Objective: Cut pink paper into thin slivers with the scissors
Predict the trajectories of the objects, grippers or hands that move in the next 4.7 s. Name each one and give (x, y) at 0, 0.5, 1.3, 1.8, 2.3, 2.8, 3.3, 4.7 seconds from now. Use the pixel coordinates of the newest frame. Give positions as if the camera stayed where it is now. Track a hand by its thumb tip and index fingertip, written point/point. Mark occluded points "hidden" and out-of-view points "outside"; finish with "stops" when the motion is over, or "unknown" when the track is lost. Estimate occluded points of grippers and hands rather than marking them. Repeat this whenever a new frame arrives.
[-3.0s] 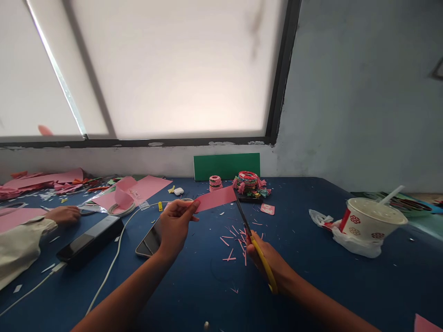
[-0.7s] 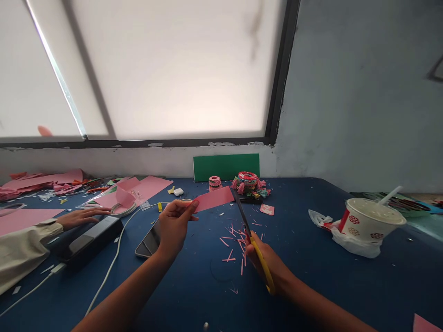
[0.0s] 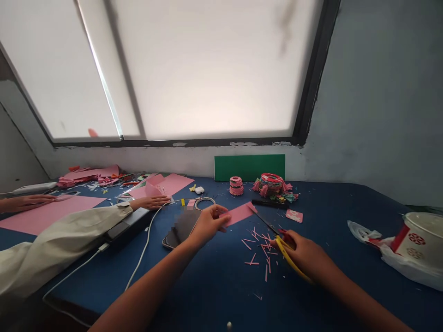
scissors with yellow and red handles: (278, 236) (288, 237) (285, 237) (288, 226) (313, 222) (318, 222) (315, 224) (312, 226)
pink paper strip: (238, 214) (240, 232) (239, 231) (240, 206) (262, 236) (266, 228) (266, 229) (263, 231)
left hand: (233, 217)/(229, 215) (232, 235)/(234, 231) (232, 231)/(235, 228) (232, 211)/(233, 209) (252, 237)/(251, 238) (252, 238)/(251, 239) (251, 238)/(248, 235) (251, 236)/(252, 238)
right hand: (273, 240)/(280, 241) (288, 246)/(290, 235) (287, 246)/(291, 234) (285, 229)/(287, 233) (280, 230)/(291, 230) (284, 225)/(299, 229) (283, 225)/(297, 229) (282, 228)/(295, 232)

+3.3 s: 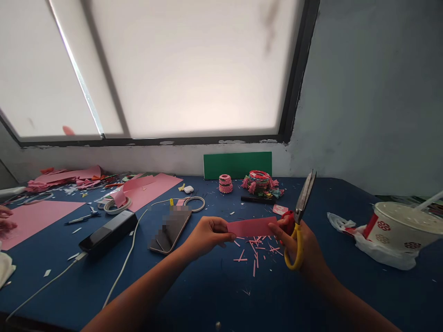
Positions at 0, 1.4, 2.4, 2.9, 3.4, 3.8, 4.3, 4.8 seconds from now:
scissors with yellow and red handles: (297, 219) (295, 221) (296, 222) (297, 223) (276, 228) (272, 234) stops
pink paper strip: (252, 227) (249, 229) (250, 230) (249, 231) (232, 197) (233, 201) stops
left hand: (238, 237)/(236, 234) (238, 235)/(239, 237) (240, 237)/(240, 240) (238, 234)/(238, 238) (223, 209)/(225, 214) stops
right hand: (268, 222)/(281, 225) (267, 225)/(279, 228) (269, 224)/(278, 229) (271, 223)/(278, 229) (265, 238)/(264, 236) (261, 242)/(265, 238) (263, 236)/(267, 238) (262, 232)/(270, 241)

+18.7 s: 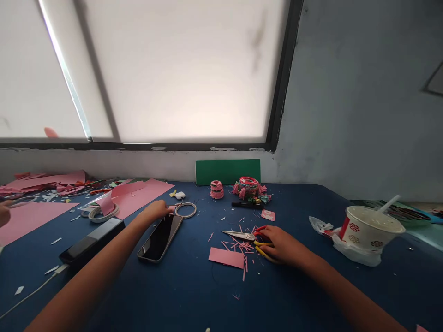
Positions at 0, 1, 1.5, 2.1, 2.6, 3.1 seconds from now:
scissors with yellow and red handles: (253, 239) (254, 239) (254, 239) (269, 219) (262, 213) (262, 213)
pink paper strip: (226, 257) (226, 257) (226, 257) (236, 215) stops
black marker: (247, 205) (245, 202) (237, 254) (247, 214) (241, 238) (259, 248)
small pink paper scrap: (171, 209) (172, 206) (171, 199) (238, 253) (246, 259) (246, 259)
black marker cap: (235, 205) (236, 200) (228, 257) (239, 213) (236, 238) (223, 250)
left hand: (179, 209)/(171, 212) (173, 208)/(171, 209) (170, 200)/(169, 202) (229, 247)/(234, 248) (242, 250)/(240, 233) (237, 265)/(222, 277)
right hand: (262, 246)/(257, 236) (245, 205)/(241, 202) (231, 274)/(228, 257) (239, 218)/(240, 214) (241, 243)/(240, 238) (264, 261)/(257, 252)

